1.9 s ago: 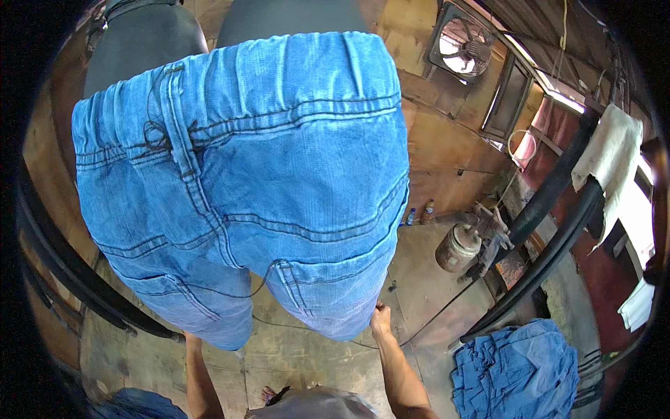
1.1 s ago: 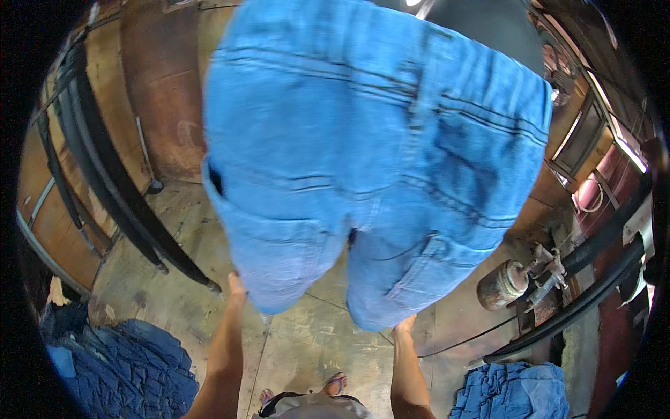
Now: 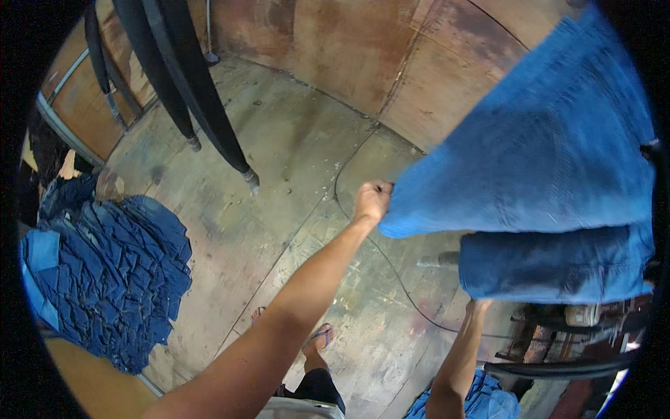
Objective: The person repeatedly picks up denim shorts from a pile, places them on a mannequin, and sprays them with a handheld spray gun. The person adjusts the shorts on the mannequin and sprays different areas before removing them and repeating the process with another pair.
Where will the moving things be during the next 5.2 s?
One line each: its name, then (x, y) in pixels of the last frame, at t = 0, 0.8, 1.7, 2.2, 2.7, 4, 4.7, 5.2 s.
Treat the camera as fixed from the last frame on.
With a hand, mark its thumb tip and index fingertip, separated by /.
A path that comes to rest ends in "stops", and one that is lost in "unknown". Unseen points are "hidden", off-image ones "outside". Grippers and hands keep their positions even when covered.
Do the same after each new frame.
blue denim shorts with loose threads: (555, 183) (280, 316) (299, 389) outside stops
blue denim shorts with red triangle patch: hidden hidden hidden hidden hidden hidden outside (316, 411)
left hand: (385, 184)/(384, 194) (222, 336)/(214, 335) (280, 353)/(280, 344) outside (287, 319)/(286, 309) unknown
right hand: (491, 277)/(485, 275) (294, 350)/(297, 355) outside/(339, 414) outside outside unknown

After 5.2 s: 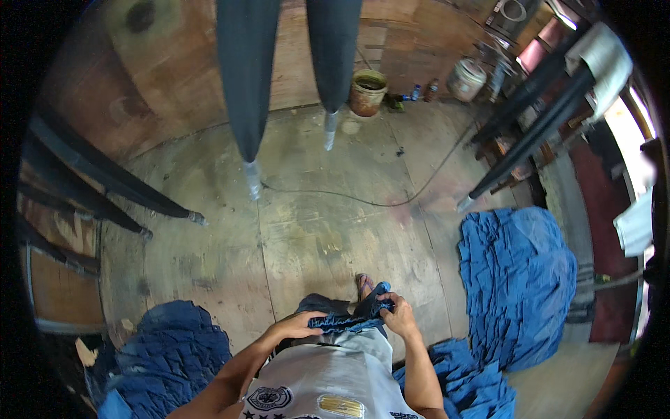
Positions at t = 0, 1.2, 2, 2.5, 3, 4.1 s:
blue denim shorts with red triangle patch: (351, 317) (343, 274) (344, 272) (337, 267) (330, 233) (319, 189)
left hand: (324, 330)/(324, 312) (306, 302)/(305, 298) (345, 294)/(335, 298) (292, 295)/(290, 298) (306, 233)/(309, 242) (253, 170)/(251, 178)
right hand: (382, 311)/(383, 298) (403, 275)/(397, 268) (399, 249)/(402, 238) (363, 267)/(361, 263) (342, 199)/(346, 200) (366, 157)/(364, 161)

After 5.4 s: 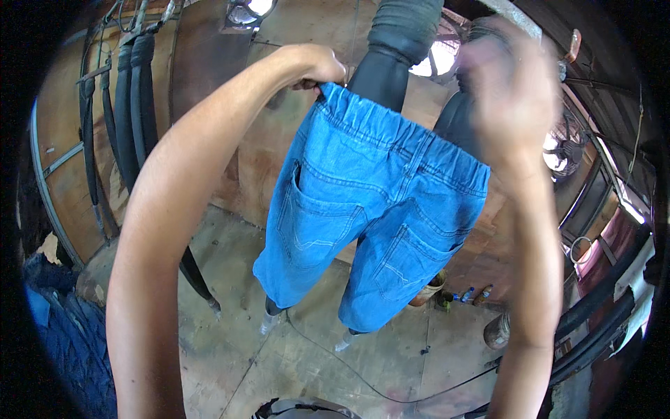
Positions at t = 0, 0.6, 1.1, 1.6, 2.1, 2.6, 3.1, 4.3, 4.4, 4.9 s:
blue denim shorts with red triangle patch: (372, 199) (374, 210) (398, 220) (401, 238) (357, 252) (349, 233) (359, 227) (412, 266) (410, 269) (374, 228)
black inflatable mannequin legs: (387, 168) (373, 198) (399, 195) (372, 203) (330, 226) (332, 205) (332, 205) (421, 224) (423, 228) (396, 213)
left hand: (334, 81)/(320, 89) (353, 33)/(334, 36) unknown
right hand: (479, 39)/(504, 42) (403, 80)/(415, 98) (483, 100)/(483, 108) (469, 126)/(471, 107) (408, 174)/(431, 167) (439, 127)/(447, 143) (451, 141)/(466, 153) unknown

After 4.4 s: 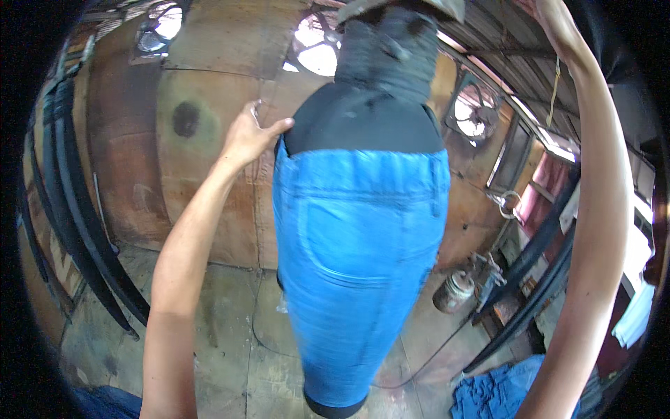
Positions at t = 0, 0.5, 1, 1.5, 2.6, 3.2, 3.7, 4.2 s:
blue denim shorts with red triangle patch: (356, 257) (313, 226) (324, 243) (294, 259) (299, 243) (299, 243) (299, 243) (306, 238)
black inflatable mannequin legs: (358, 215) (332, 204) (348, 239) (328, 246) (313, 231) stops
metal spray gun with canister: (465, 286) (465, 286) (497, 296) (512, 299) outside outside (444, 414) (452, 402)
left hand: (293, 119)/(255, 101) (313, 193)/(268, 77) (328, 171)/(281, 100) (380, 167)/(322, 93) outside outside (370, 214)/(374, 182) (370, 189)/(355, 169)
right hand: outside (500, 277)/(515, 270) (470, 270)/(482, 251) (484, 260)/(469, 261) (378, 416)/(381, 401) (384, 401)/(389, 383) (425, 380)/(430, 358) (434, 355)/(426, 354)

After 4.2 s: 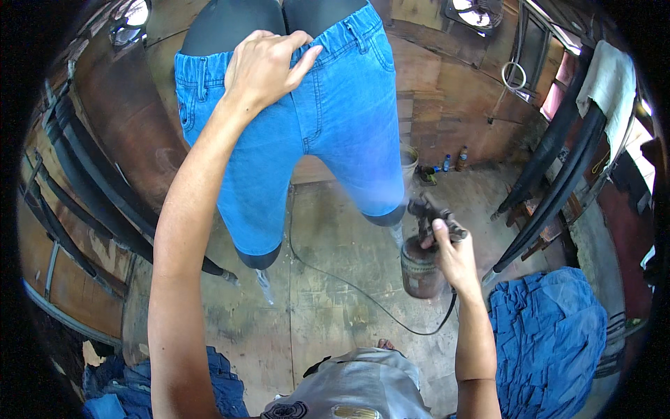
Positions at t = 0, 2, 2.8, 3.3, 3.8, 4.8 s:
blue denim shorts with red triangle patch: (304, 126) (305, 149) (321, 111) (299, 118) (290, 125) (301, 114)
black inflatable mannequin legs: (301, 110) (304, 140) (319, 95) (298, 101) (288, 103) (300, 99)
metal spray gun with canister: (427, 249) (397, 295) (433, 260) (419, 214) (394, 191) (379, 254)
left hand: (319, 51)/(305, 41) (309, 40)/outside (321, 31)/(295, 18) (353, 22)/(333, 15) (272, 1)/outside (288, 9)/outside
right hand: (435, 218)/(430, 220) (401, 293)/(399, 282) (442, 259)/(448, 234) (434, 211)/(432, 197) (403, 188)/(406, 166) (379, 233)/(377, 224)

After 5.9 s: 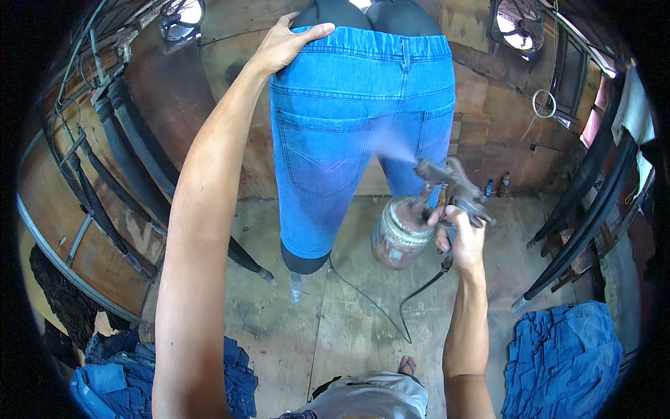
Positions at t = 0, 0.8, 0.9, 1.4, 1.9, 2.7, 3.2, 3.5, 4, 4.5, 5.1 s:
blue denim shorts with red triangle patch: (358, 126) (364, 123) (372, 123) (358, 127) (358, 127) (358, 127) (358, 127) (358, 127) (363, 119) (378, 118) (387, 125)
black inflatable mannequin legs: (361, 110) (358, 98) (366, 99) (356, 103) (356, 103) (356, 103) (356, 103) (356, 103) (360, 93) (378, 96) (389, 105)
metal spray gun with canister: (424, 215) (455, 301) (476, 283) (531, 185) (513, 181) stops
left hand: (333, 32)/(293, 17) outside outside (525, 97)/(512, 111) (514, 130)/(512, 141) (294, 416)/outside (319, 355)/(315, 357) (267, 241)/(265, 238) (291, 220)/(301, 218) (296, 211)/(306, 205) (300, 206)/(308, 205)
right hand: (450, 210)/(438, 206) (453, 290)/(451, 286) (475, 275)/(473, 261) (536, 179)/(527, 164) (517, 170)/(511, 165) (443, 373)/(445, 369) (451, 310)/(450, 314) (456, 200)/(448, 201) (435, 201)/(425, 197) (448, 218)/(441, 212) (449, 247)/(443, 242)

